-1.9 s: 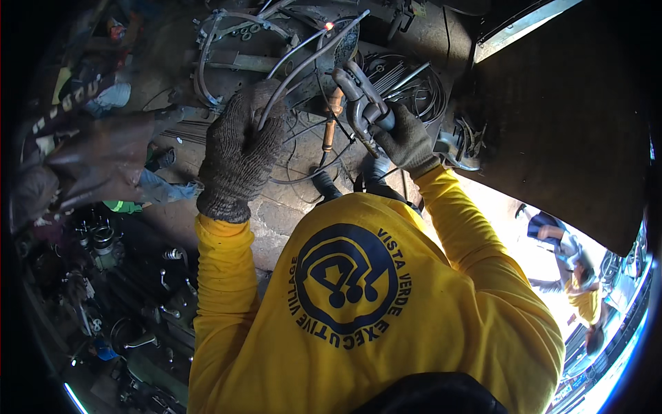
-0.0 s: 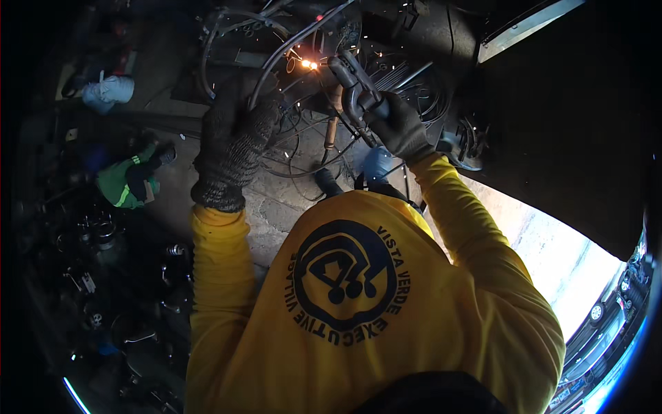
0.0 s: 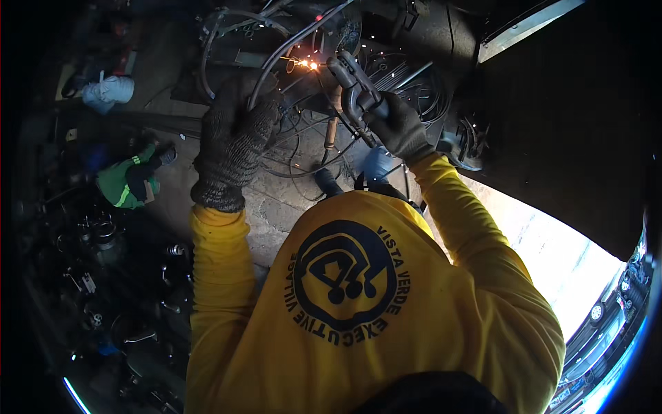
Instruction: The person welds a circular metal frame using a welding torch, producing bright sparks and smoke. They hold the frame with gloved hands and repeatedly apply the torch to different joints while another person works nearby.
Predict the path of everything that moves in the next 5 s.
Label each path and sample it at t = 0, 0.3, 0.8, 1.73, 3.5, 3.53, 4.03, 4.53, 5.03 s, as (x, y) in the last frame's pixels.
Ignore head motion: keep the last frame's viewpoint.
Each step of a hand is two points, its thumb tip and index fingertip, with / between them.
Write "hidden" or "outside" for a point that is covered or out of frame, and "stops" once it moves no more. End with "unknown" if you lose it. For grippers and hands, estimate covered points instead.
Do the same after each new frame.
welding electrode holder: (360, 91) (357, 93) (359, 93) (359, 92) (358, 96) (358, 96) (363, 91) (375, 92) (386, 99)
curved metal rod frame: (300, 81) (299, 81) (299, 81) (299, 77) (298, 80) (299, 80) (297, 79) (280, 86) (298, 62)
left hand: (275, 103)/(266, 83) (277, 101)/(261, 81) (276, 105)/(256, 80) (269, 96)/(266, 78) (265, 99)/(258, 78) (264, 99)/(257, 78) (277, 91)/(269, 67) (258, 108)/(252, 82) (271, 102)/(252, 63)
right hand: (365, 119)/(373, 96) (363, 121)/(370, 98) (362, 118)/(364, 106) (370, 117)/(373, 96) (371, 118)/(371, 99) (371, 119)/(372, 100) (376, 118)/(380, 93) (383, 117)/(384, 99) (393, 128)/(393, 112)

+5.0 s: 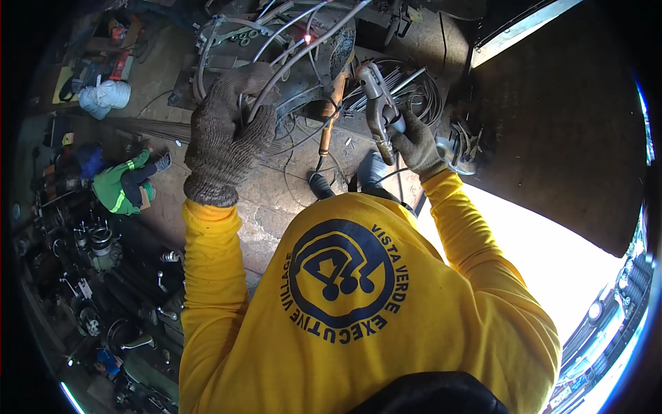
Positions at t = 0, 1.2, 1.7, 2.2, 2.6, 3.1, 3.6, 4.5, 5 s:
welding electrode holder: (381, 103) (362, 107) (360, 107) (364, 102) (363, 101) (368, 108) (369, 103) (363, 103) (364, 107)
curved metal rod frame: (297, 67) (331, 79) (325, 79) (328, 80) (326, 74) (325, 70) (319, 70) stops
left hand: (270, 106)/(252, 68) (301, 113)/(294, 77) (294, 113)/(293, 76) (307, 110)/(298, 74) (294, 102)/(279, 70) (296, 103)/(291, 71) (284, 107)/(268, 74) (289, 92)/(285, 61) (285, 99)/(285, 62)
right hand: (387, 131)/(387, 116) (368, 133)/(373, 116) (369, 128)/(365, 124) (373, 123)/(373, 112) (373, 126)/(376, 113) (374, 130)/(371, 122) (386, 122)/(382, 111) (373, 127)/(372, 115) (375, 128)/(372, 121)

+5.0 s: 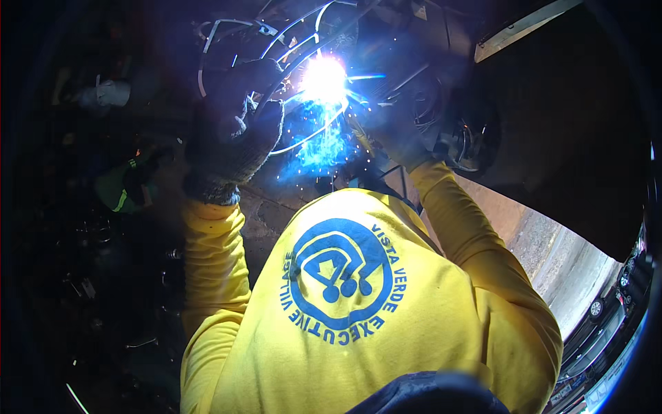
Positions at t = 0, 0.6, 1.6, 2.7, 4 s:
welding electrode holder: (359, 107) (360, 105) (367, 120) (368, 103) (364, 110)
left hand: (270, 104)/(269, 66) (274, 96)/(258, 60) (243, 104)/(236, 81) (273, 99)/(258, 69) (289, 121)/(278, 76)

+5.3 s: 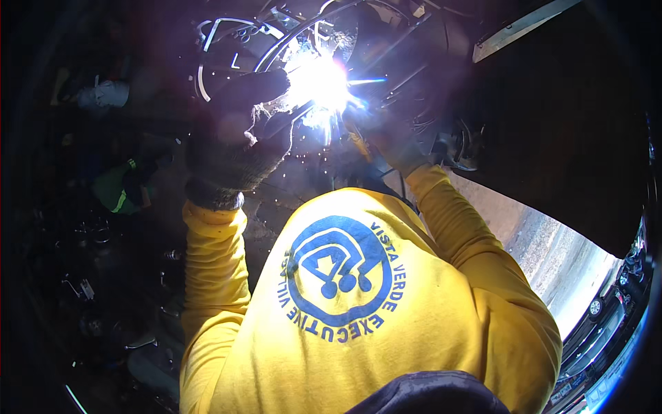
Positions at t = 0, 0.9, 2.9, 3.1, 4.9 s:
left hand: (281, 116)/(276, 83) (279, 113)/(265, 83) (263, 109)/(258, 83) (265, 116)/(259, 85) (267, 115)/(262, 88)

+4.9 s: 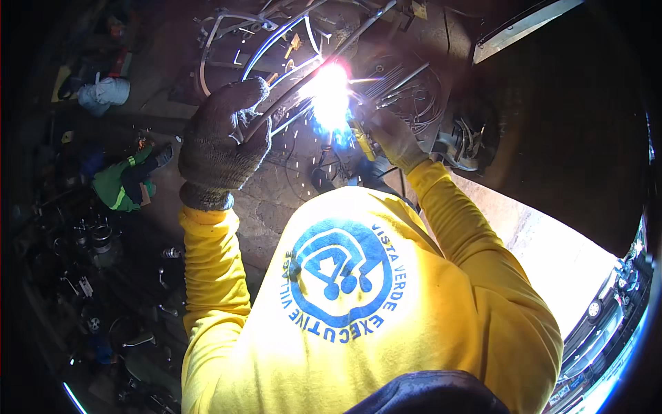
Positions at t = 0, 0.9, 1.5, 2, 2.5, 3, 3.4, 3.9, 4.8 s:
welding electrode holder: (359, 114) (365, 103) (361, 105) (357, 106) (359, 108) (384, 98) (399, 101) (400, 102) (360, 44)
curved metal rod frame: (296, 75) (286, 74) (284, 74) (281, 78) (281, 77) (277, 75) (274, 75) (269, 78) (253, 73)
left hand: (262, 117)/(256, 90) (245, 118)/(242, 93) (243, 116)/(238, 94) (243, 119)/(237, 95) (244, 116)/(238, 98) (241, 119)/(236, 97) (237, 117)/(235, 98) (236, 117)/(234, 105) (243, 112)/(228, 97)
right hand: (365, 127)/(362, 120) (373, 129)/(371, 115) (369, 126)/(367, 118) (366, 128)/(364, 118) (365, 121)/(360, 119) (381, 134)/(377, 124) (398, 118)/(388, 111) (409, 117)/(388, 114) (357, 88)/(363, 63)

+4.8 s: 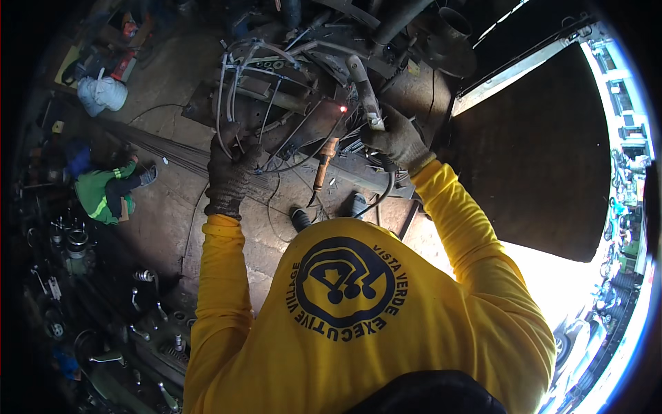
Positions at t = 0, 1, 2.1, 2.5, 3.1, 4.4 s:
welding electrode holder: (367, 98) (401, 159) (451, 134) (444, 137) (436, 142) (461, 137)
thin welding electrode rod: hidden outside (376, 66) (367, 79) (340, 92) (418, 88)
left hand: (254, 144)/(241, 127) outside (401, 83)/(413, 69) (406, 103)/(406, 85) (402, 107)/(403, 94) (219, 113)/(225, 105)
right hand: (361, 137)/(366, 115) (398, 189)/(406, 167) (443, 173)/(429, 139) (439, 188)/(426, 149) (434, 196)/(420, 155) (449, 166)/(466, 140)

